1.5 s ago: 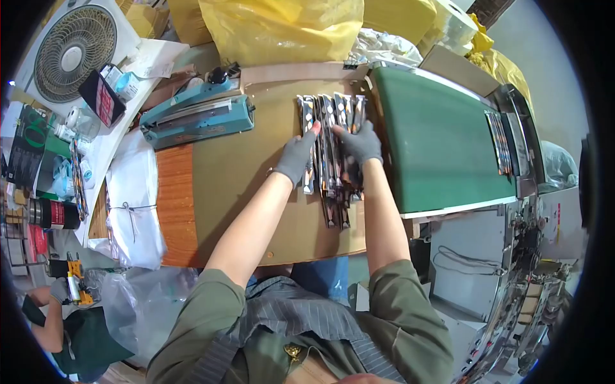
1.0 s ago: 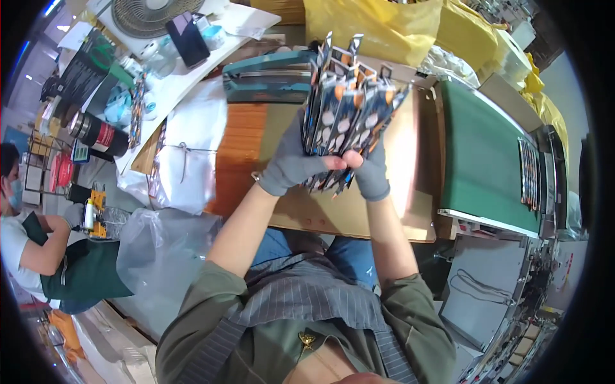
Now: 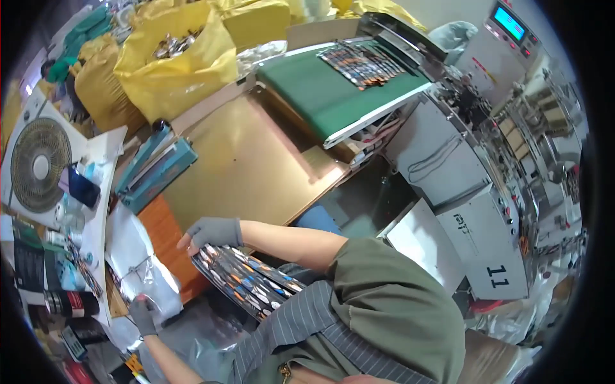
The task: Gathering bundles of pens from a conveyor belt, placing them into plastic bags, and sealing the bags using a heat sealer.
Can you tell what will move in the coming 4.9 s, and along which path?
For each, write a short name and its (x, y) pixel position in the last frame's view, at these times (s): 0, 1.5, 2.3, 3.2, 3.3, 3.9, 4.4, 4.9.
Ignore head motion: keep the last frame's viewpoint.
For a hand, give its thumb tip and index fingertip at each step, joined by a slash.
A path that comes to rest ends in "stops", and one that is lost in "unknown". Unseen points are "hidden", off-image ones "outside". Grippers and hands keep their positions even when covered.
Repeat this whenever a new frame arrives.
bundle of patterned wrapped sticks: (248, 280) (189, 171) (181, 210) (184, 206) (185, 207) (167, 224) (161, 229) (161, 229)
small clear plastic bag: (154, 288) (196, 178) (179, 207) (183, 205) (185, 206) (167, 224) (161, 229) (161, 229)
few patterned stick wrappers: hidden hidden hidden hidden hidden hidden (214, 185) (246, 189)
left hand: (146, 292)/(151, 300) (154, 182)/(160, 184) (148, 182)/(146, 172) (166, 189)/(168, 190) (168, 192)/(168, 193) (159, 203)/(148, 201) (220, 181)/(233, 184) (235, 224)/(231, 228)
right hand: (191, 253)/(184, 250) (201, 122)/(199, 119) (169, 168)/(182, 165) (168, 133)/(174, 133) (169, 136)/(173, 135) (248, 92)/(259, 85) (243, 134)/(240, 127) (259, 149)/(254, 147)

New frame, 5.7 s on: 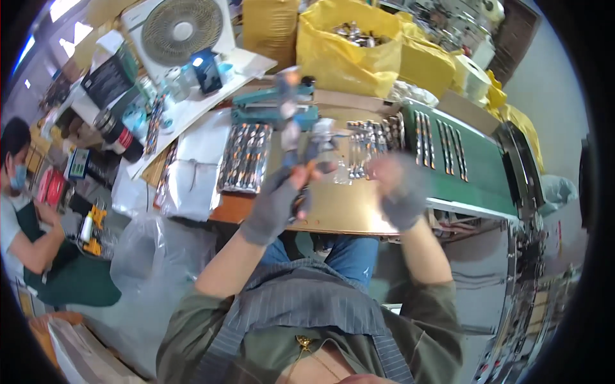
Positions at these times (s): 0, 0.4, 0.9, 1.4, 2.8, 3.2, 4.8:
bundle of patterned wrapped sticks: (375, 142) (375, 142) (375, 142) (375, 142) (375, 142) (375, 142) (371, 158)
few patterned stick wrappers: (296, 149) (365, 190) (339, 165) (360, 193) (345, 198) (369, 211) hidden
bare wooden chopsticks: hidden (322, 179) (397, 149) (379, 166) (504, 333) (514, 324) hidden
left hand: (305, 167)/(318, 182) (345, 213)/(343, 212) (308, 194)/(306, 183) (341, 205)/(350, 223) (353, 181)/(351, 191) (371, 198)/(368, 210) (183, 167)/(183, 167)
right hand: (378, 170)/(378, 166) (322, 164)/(311, 165) (397, 122)/(388, 143) (355, 188)/(357, 171) (500, 318)/(510, 322) (443, 260)/(440, 250) (402, 145)/(406, 151)

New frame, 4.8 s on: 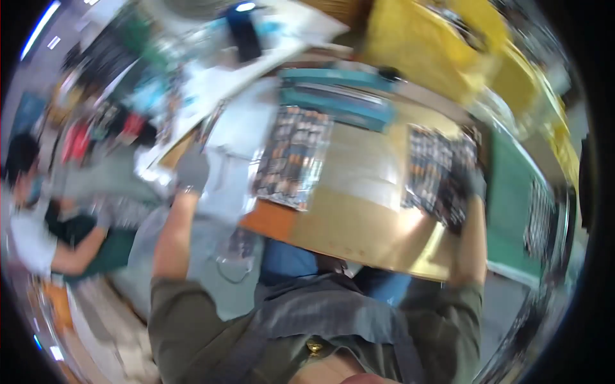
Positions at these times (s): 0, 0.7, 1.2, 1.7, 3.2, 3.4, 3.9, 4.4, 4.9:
bundle of patterned wrapped sticks: (438, 175) (446, 179) (435, 236) (400, 317) (379, 284) (353, 275) (422, 255) (395, 230) (381, 217)
small clear plastic bag: (360, 173) (360, 173) (360, 173) (375, 167) (376, 263) (353, 267) (420, 243) (398, 217) (383, 213)
left hand: (212, 151)/(212, 149) (450, 169)/(440, 158) (419, 265)/(440, 213) (410, 186)/(398, 178) (370, 299)/(355, 297) (337, 307)/(326, 303) (380, 189)/(373, 190) (392, 177)/(395, 163) (386, 205)/(386, 168)
right hand: (471, 165)/(472, 169) (453, 164)/(448, 155) (429, 254)/(458, 198) (447, 278)/(438, 273) (393, 282)/(390, 274) (359, 303)/(368, 294) (468, 219)/(468, 213) (467, 201)/(465, 198) (429, 175)/(429, 183)

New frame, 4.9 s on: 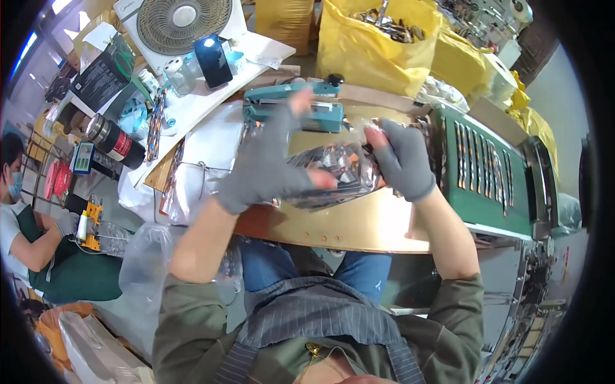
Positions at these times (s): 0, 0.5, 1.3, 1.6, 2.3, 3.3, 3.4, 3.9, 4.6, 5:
bundle of patterned wrapped sticks: (254, 134) (254, 134) (254, 134) (255, 164) (110, 257) hidden hidden hidden hidden hidden
small clear plastic bag: (254, 134) (254, 134) (254, 134) (255, 164) (110, 257) hidden hidden hidden hidden hidden
bundle of patterned wrapped sticks: (334, 175) (314, 183) (291, 150) (291, 150) (126, 227) hidden hidden hidden hidden hidden
small clear plastic bag: (336, 173) (313, 177) (291, 148) (291, 148) (126, 227) hidden hidden hidden hidden hidden
bundle of patterned wrapped sticks: (409, 154) (409, 154) (409, 154) (409, 154) (409, 154) (409, 154) (409, 154) (396, 156) (373, 140) (333, 238)
large clear plastic sack: (154, 269) (154, 269) (154, 269) (154, 269) (148, 279) (175, 264) (180, 268) (174, 264) stops
left hand: (333, 158)/(327, 131) (309, 151)/(306, 152) (263, 150)/(239, 142) (258, 158)/(239, 147) (128, 284)/(122, 286) (128, 299)/(132, 292) (129, 300)/(134, 294) (284, 180)/(276, 165) (367, 178)/(353, 131) (336, 232)/(349, 210)
right hand: (365, 133)/(371, 144) (351, 76)/(360, 77) (330, 89)/(334, 92) (324, 106)/(341, 102) (151, 227)/(143, 206) (181, 227)/(168, 217) (191, 204)/(183, 178) (416, 143)/(431, 147) (370, 169)/(373, 127) (333, 206)/(329, 166)

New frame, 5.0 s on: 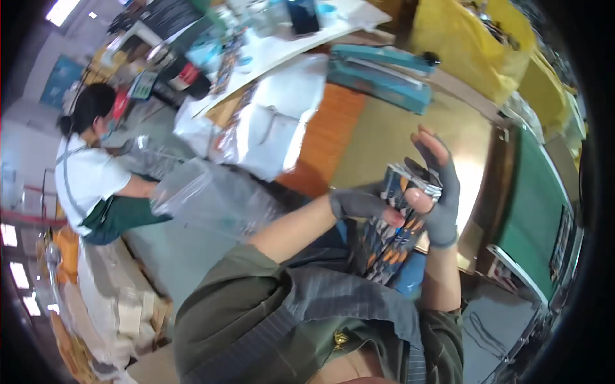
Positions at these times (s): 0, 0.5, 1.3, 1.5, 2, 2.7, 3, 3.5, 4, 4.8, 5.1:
bundle of patterned wrapped sticks: (394, 223) (362, 240) (377, 252) (372, 248) (459, 152) (428, 172) (392, 154) (373, 126) (369, 127) (362, 129) (362, 129)
small clear plastic bag: hidden (273, 145) (404, 178) (375, 233) (455, 155) (427, 169) (392, 150) (373, 125) (368, 127) (362, 129) (362, 129)
left hand: (398, 217)/(416, 199) (270, 138)/(270, 140) (393, 238)/(374, 233) (369, 278)/(348, 270) (430, 116)/(423, 115) (450, 137)/(447, 113) (401, 142)/(400, 130) (379, 103)/(377, 101) (372, 105)/(372, 102) (438, 259)/(433, 253) (439, 269)/(436, 264)
right hand: (407, 189)/(411, 146) (380, 179)/(370, 177) (422, 216)/(392, 201) (387, 262)/(382, 256) (503, 160)/(501, 154) (472, 142)/(468, 147) (448, 79)/(457, 82) (422, 69)/(428, 71) (417, 81)/(428, 86) (452, 225)/(447, 226) (466, 196)/(466, 193)

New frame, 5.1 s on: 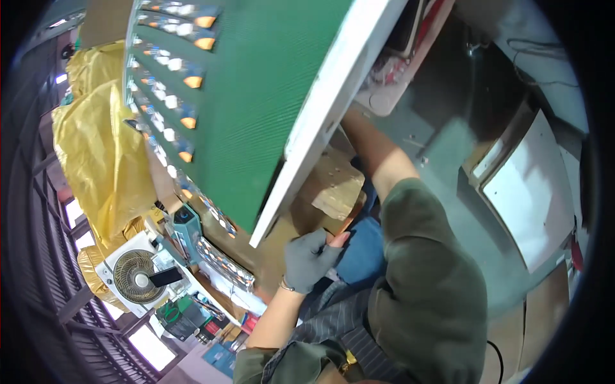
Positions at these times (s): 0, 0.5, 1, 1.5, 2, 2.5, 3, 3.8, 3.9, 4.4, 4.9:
bundle of patterned wrapped sticks: (188, 199) (188, 199) (188, 199) (188, 199) (188, 199) (188, 199) (188, 199) (206, 195) (199, 226) (209, 307) (274, 337)
open clear bag of patterned wrappers: hidden hidden hidden (434, 222) (242, 360) (274, 342) (237, 300) (234, 307) stops
tied stack of plastic bags: (232, 293) (232, 293) (232, 293) (232, 293) (232, 293) (244, 275) (233, 290) stops
left hand: (344, 236)/(330, 245) (332, 244)/(320, 253) (334, 236)/(324, 243) (346, 254)/(323, 235) (262, 362)/(237, 342) (275, 351)/(269, 342) (222, 288)/(219, 285) (184, 193)/(203, 181) (184, 220)/(194, 202) (240, 312)/(216, 287) (251, 315)/(257, 314)
right hand: (283, 79)/(280, 73) (287, 81)/(288, 77) (321, 113)/(324, 116) (404, 214)/(414, 215) outside (239, 295)/(234, 289) (243, 301)/(231, 300) (183, 188)/(206, 164) (182, 215)/(189, 203) (211, 329)/(178, 283) (234, 321)/(241, 317)

